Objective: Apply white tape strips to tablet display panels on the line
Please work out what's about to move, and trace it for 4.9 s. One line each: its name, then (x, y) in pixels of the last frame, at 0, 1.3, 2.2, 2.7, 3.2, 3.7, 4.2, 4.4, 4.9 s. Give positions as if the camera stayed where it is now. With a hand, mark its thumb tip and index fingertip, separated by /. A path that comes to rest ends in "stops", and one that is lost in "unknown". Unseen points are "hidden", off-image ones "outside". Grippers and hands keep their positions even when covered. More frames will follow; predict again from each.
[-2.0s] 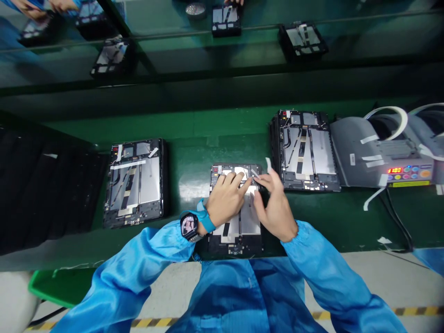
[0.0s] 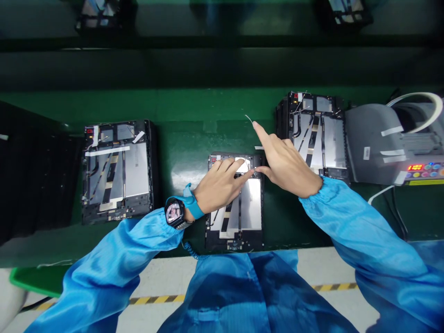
short white tape strip: (248, 118) (243, 133) (243, 138) (239, 143) (247, 140) (248, 144) (251, 146) (253, 144) hidden
left hand: (241, 183)/(253, 170) (242, 180)/(254, 172) (251, 176)/(251, 174) (252, 174)/(252, 176) (253, 173)/(251, 175) (254, 172)/(252, 175) (256, 171)/(251, 174) (258, 171)/(252, 174) (248, 174)/(253, 175)
right hand: (251, 167)/(252, 123) (263, 167)/(244, 141) (261, 168)/(245, 145) (262, 166)/(246, 149) (264, 166)/(251, 147) (266, 164)/(255, 149) (267, 168)/(255, 152) (270, 167)/(258, 152) (267, 193)/(253, 171)

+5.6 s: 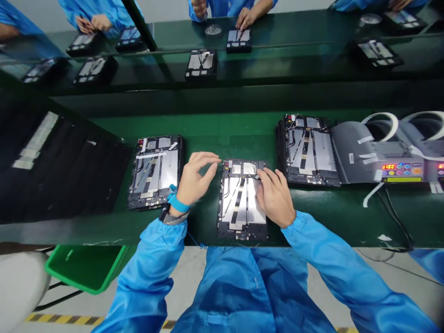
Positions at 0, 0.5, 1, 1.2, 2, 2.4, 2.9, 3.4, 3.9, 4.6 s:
short white tape strip: hidden hidden (220, 162) (219, 166) (218, 164) (217, 160) (218, 159) (221, 156) (226, 163) (227, 172)
left hand: (218, 164)/(222, 163) (220, 183)/(224, 177) (225, 179)/(226, 176) (225, 178)/(226, 177) (222, 175)/(221, 174) (225, 175)/(222, 174) (225, 175)/(222, 175) (226, 175)/(223, 175) (226, 175)/(222, 166) (226, 175)/(221, 167)
right hand: (262, 187)/(254, 172) (238, 176)/(237, 171) (231, 170)/(224, 165) (231, 175)/(224, 170) (231, 171)/(223, 168) (231, 172)/(221, 164) (232, 172)/(221, 163) (233, 173)/(225, 161) (230, 162)/(233, 164) (232, 169)/(233, 170)

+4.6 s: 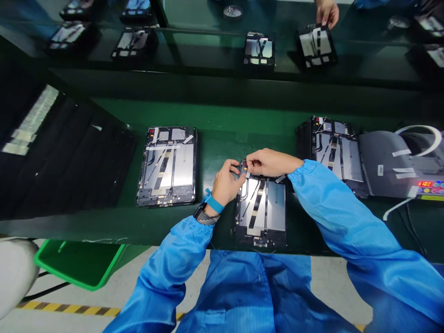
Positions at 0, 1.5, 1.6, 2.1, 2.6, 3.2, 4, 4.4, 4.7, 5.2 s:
right hand: (252, 170)/(254, 172) (250, 170)/(256, 171) (250, 170)/(255, 171) (250, 169)/(254, 172) (249, 170)/(251, 172) (251, 170)/(252, 172) (250, 165)/(261, 165) (254, 188)/(248, 175) (254, 195)/(249, 182) (394, 213)/(387, 222)

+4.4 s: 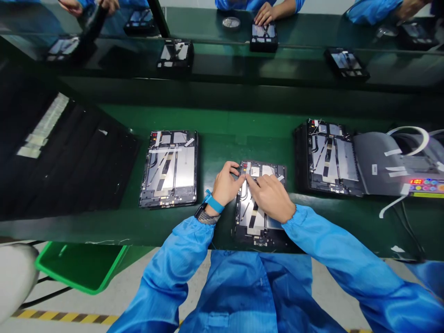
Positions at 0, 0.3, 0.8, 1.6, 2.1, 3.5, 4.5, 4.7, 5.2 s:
long white tape strip: (391, 203) (391, 203) (391, 203) (404, 212) (404, 274) (253, 189) (255, 185) stops
left hand: (243, 176)/(238, 168) (243, 175)/(238, 168) (249, 172)/(236, 165) (251, 171)/(235, 164) (257, 183)/(253, 181) (241, 182)/(238, 187) (239, 185)/(241, 185) (239, 185)/(240, 185) (244, 184)/(237, 182)
right hand: (253, 188)/(247, 176) (253, 195)/(248, 183) (389, 211)/(384, 221) (397, 218)/(395, 227) (384, 281)/(380, 287) (263, 192)/(270, 197) (265, 185)/(270, 190) (266, 186)/(270, 190) (269, 185)/(273, 190)

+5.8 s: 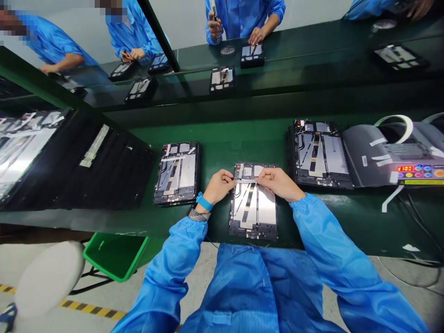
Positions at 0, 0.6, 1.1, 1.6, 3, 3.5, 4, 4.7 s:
long white tape strip: (246, 180) (246, 181) (247, 182) (248, 182) (248, 181) (248, 181) (161, 158) (161, 158)
left hand: (238, 183)/(231, 178) (235, 183)/(233, 178) (235, 183)/(234, 178) (235, 184)/(235, 175) (261, 215)/(261, 197) (259, 215)/(261, 198) (253, 204)/(253, 187) (245, 202)/(234, 181)
right hand: (250, 180)/(262, 185) (251, 180)/(262, 186) (252, 180)/(263, 186) (258, 183)/(263, 187) (262, 184)/(264, 188) (262, 183)/(264, 186) (263, 197)/(259, 186) (265, 208)/(273, 185)

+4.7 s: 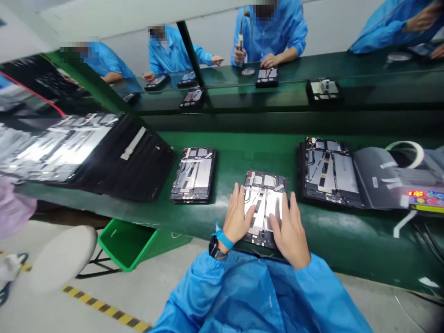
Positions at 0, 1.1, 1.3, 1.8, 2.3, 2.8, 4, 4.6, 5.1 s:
open tablet display panel: (263, 208) (190, 170) (184, 173) (190, 171) stops
open tablet display panel: (330, 171) (330, 171) (330, 171) (330, 171) (330, 171) (331, 170) (261, 213) stops
short white tape strip: hidden hidden hidden outside outside outside (300, 244) (288, 222) (302, 213)
right hand: (272, 217)/(282, 195) (193, 185)/(215, 174) (188, 183)/(207, 175) (384, 228)/(373, 234) outside outside (284, 260)/(294, 250) (284, 237)/(282, 229) (280, 227)/(294, 219)

